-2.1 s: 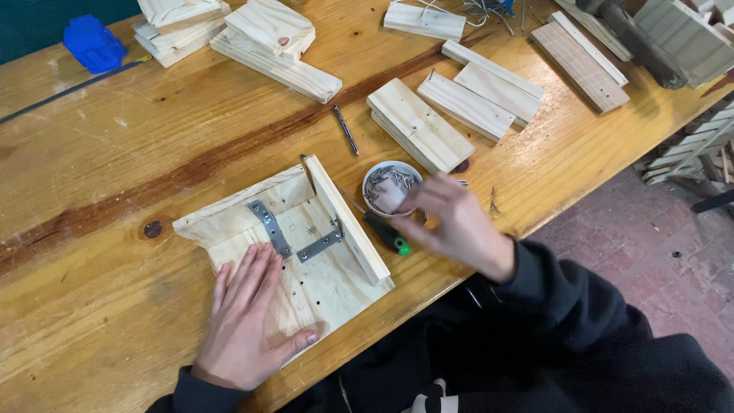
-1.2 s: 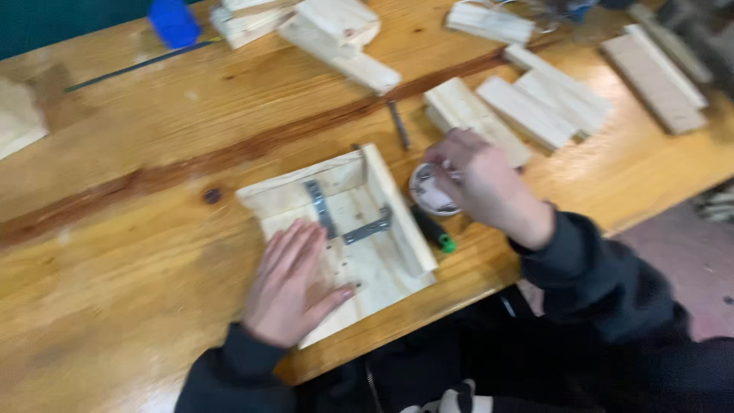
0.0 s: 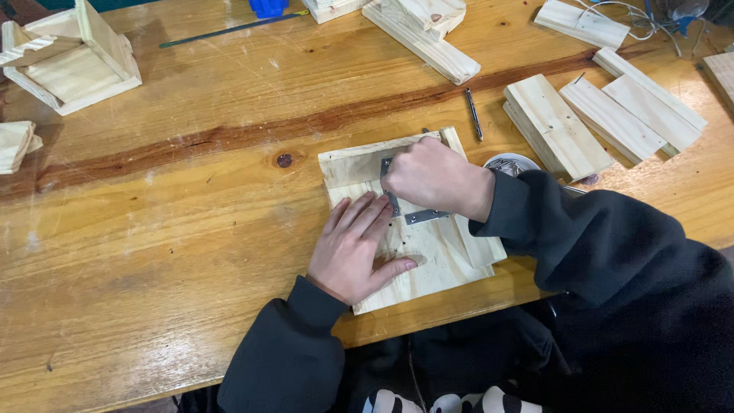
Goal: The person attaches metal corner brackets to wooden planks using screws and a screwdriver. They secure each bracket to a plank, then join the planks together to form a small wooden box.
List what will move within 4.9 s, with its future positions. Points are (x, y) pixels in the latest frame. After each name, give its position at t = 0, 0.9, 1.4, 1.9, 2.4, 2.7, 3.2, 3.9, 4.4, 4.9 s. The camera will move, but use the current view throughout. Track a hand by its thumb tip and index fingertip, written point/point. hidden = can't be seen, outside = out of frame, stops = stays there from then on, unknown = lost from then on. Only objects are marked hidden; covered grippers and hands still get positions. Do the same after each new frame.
green and black screwdriver: (502, 210) (502, 210) (502, 210) (502, 210) (502, 210) (493, 209) (628, 155) (462, 151) (447, 152) (437, 152)
left hand: (417, 264)/(390, 208) (416, 264)/(391, 208) (416, 264)/(391, 208) (416, 265)/(391, 209) (417, 262)/(396, 206) (419, 257)/(397, 207) (424, 266)/(401, 221) (428, 272)/(400, 215) stops
right hand: (400, 178)/(407, 187) (398, 180)/(405, 190) (402, 176)/(406, 188) (399, 180)/(417, 183) (500, 226)/(510, 215) (497, 243)/(504, 215) (624, 167)/(667, 150) (474, 123)/(480, 96) (457, 132)/(452, 99) (443, 132)/(435, 95)

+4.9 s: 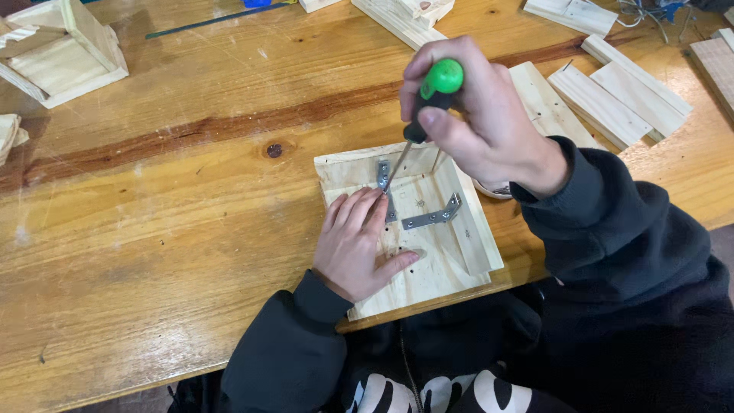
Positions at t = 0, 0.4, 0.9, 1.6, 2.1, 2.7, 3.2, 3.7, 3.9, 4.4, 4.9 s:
green and black screwdriver: (417, 130) (410, 129) (429, 127) (433, 132) (425, 134) (428, 133) (421, 144) (403, 143) (410, 138) (413, 142) (403, 150)
left hand: (420, 256)/(387, 198) (417, 257)/(386, 200) (401, 243)/(379, 204) stops
right hand: (424, 111)/(417, 75) (395, 132)/(406, 72) (391, 114)/(423, 69) (414, 120)/(429, 79) (392, 128)/(407, 81) (388, 128)/(434, 73) (401, 130)/(424, 81) (398, 136)/(405, 84) (375, 131)/(411, 81) (382, 128)/(415, 78) (396, 136)/(402, 92)

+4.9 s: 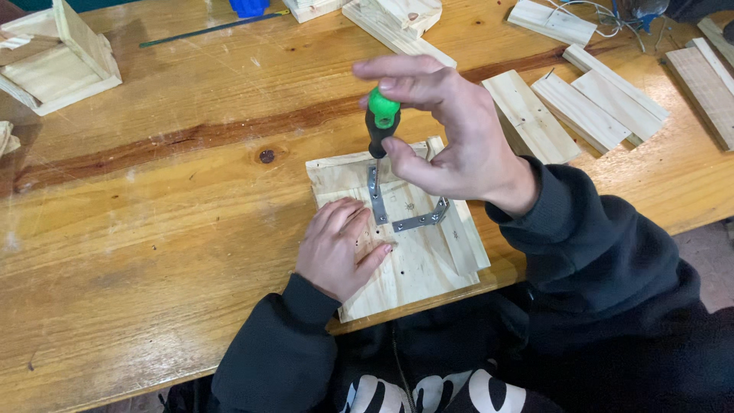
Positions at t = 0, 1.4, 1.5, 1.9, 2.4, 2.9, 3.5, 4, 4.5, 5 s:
green and black screwdriver: (378, 142) (384, 131) (381, 132) (383, 135) (370, 143) (380, 139) (370, 135) (371, 130) (481, 121) (515, 170)
partly assembled wooden box: (397, 227) (397, 227) (397, 227) (397, 227) (397, 227) (394, 225) (394, 218) (394, 214) (391, 210) (387, 200)
small metal screw: (376, 198) (374, 198) (374, 199) (375, 199) (374, 199) (374, 199) (373, 194) (372, 191) (378, 176) (378, 176)
left hand: (389, 245)/(367, 208) (389, 244)/(367, 208) (388, 244)/(367, 207) (389, 244)/(367, 208) (387, 243)/(366, 208) (400, 285)/(370, 210) (399, 307)/(371, 210) (400, 300)/(370, 207) (397, 294)/(370, 202) (400, 285)/(368, 205)
right hand: (381, 137)/(385, 94) (368, 122)/(398, 81) (365, 120)/(396, 86) (366, 121)/(393, 86) (371, 141)/(375, 90) (375, 132)/(389, 86) (356, 126)/(386, 77) (362, 114)/(384, 75) (459, 101)/(523, 43) (508, 192)/(548, 202)

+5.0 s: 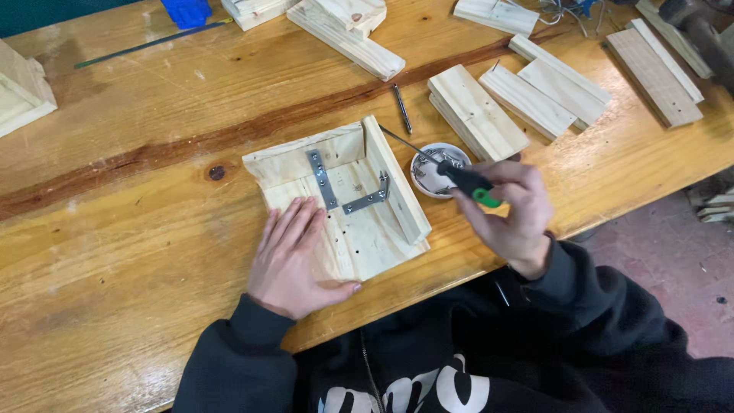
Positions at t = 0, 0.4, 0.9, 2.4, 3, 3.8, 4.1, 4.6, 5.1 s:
green and black screwdriver: (447, 170) (427, 189) (424, 201) stops
partly assembled wooden box: (341, 206) (337, 200) (337, 193) (321, 162) stops
wooden plank with two drilled holes: (478, 112) (478, 112) (478, 112) (486, 108) (421, 160) (368, 259) (366, 261) (371, 259) (375, 256)
left hand: (360, 292)/(323, 213) (359, 285)/(320, 218) (357, 275)/(318, 219) (387, 247)/(379, 229) (350, 244)/(318, 210) (354, 304)/(324, 236) (339, 302)/(324, 246) (349, 300)/(329, 248) (359, 269)/(346, 259)
right hand: (454, 189)/(492, 196) (434, 207)/(456, 213) (428, 218)/(442, 210) (480, 151)/(517, 126) (466, 208)/(506, 144) (413, 278)/(398, 223) (412, 270)/(398, 230) (421, 273)/(418, 225) (495, 179)/(495, 160)

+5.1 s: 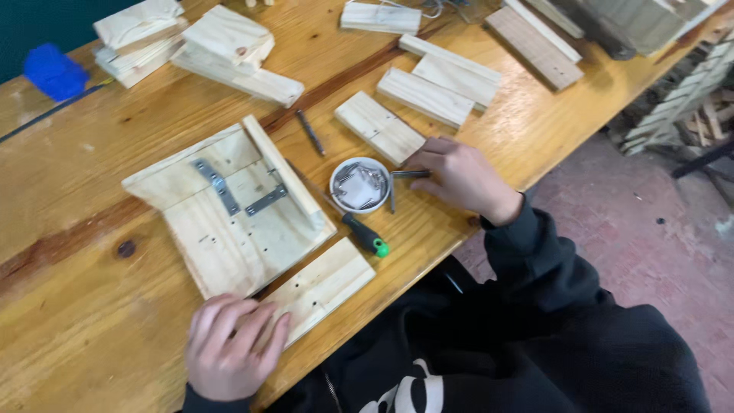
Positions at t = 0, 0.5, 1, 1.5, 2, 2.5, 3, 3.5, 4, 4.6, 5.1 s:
partly assembled wooden box: (233, 208) (233, 208) (233, 208) (233, 208) (233, 208) (233, 208) (219, 204) (225, 186) stops
wooden plank with two drilled holes: (312, 291) (312, 291) (312, 291) (301, 296) (308, 323) (302, 335) (304, 325) (321, 292) stops
metal corner bracket: (398, 174) (399, 173) (363, 234) (317, 284) (323, 294) (303, 292) (278, 285) (291, 261) (316, 280) stops
left hand: (293, 314)/(277, 308) (283, 308)/(273, 308) (282, 308)/(267, 302) (285, 319)/(266, 296) (284, 330)/(276, 312) (287, 336)/(283, 314) (298, 334)/(280, 301) (313, 301)/(295, 271) (319, 320)/(284, 279) (295, 308)/(292, 296) (290, 306)/(291, 295)
right hand: (410, 182)/(405, 164) (415, 168)/(411, 169) (375, 206)/(365, 202) (328, 276)/(316, 266) (343, 295)/(337, 285) (318, 299)/(314, 290) (291, 286)/(284, 279) (303, 265)/(299, 256) (329, 274)/(327, 265) (327, 284)/(327, 275) (328, 279)/(333, 272)

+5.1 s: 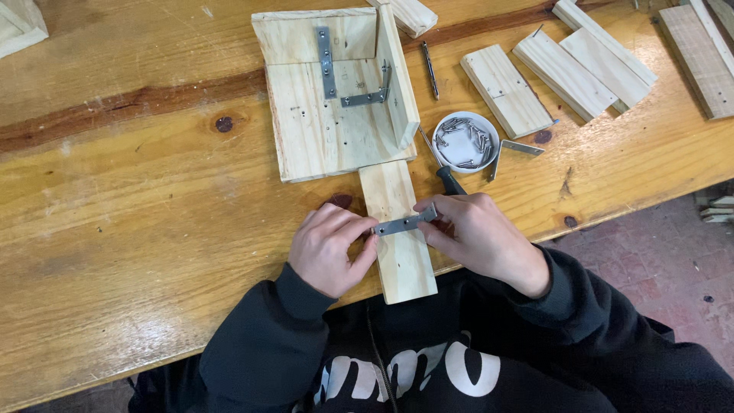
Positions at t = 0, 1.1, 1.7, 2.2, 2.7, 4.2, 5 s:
small metal screw: hidden hidden hidden (418, 214) hidden (406, 223) (406, 223)
left hand: (374, 236)/(376, 226) (376, 230)/(377, 226) (386, 233)/(376, 220) (391, 243)/(376, 209) (382, 233)/(387, 229) (378, 235)/(374, 232) (382, 239)/(379, 229)
right hand: (421, 225)/(425, 220) (447, 145)/(450, 149) (459, 141)/(456, 145) (421, 208)/(426, 202) (390, 227)/(386, 231) (417, 228)/(390, 175) (464, 181)/(476, 149)

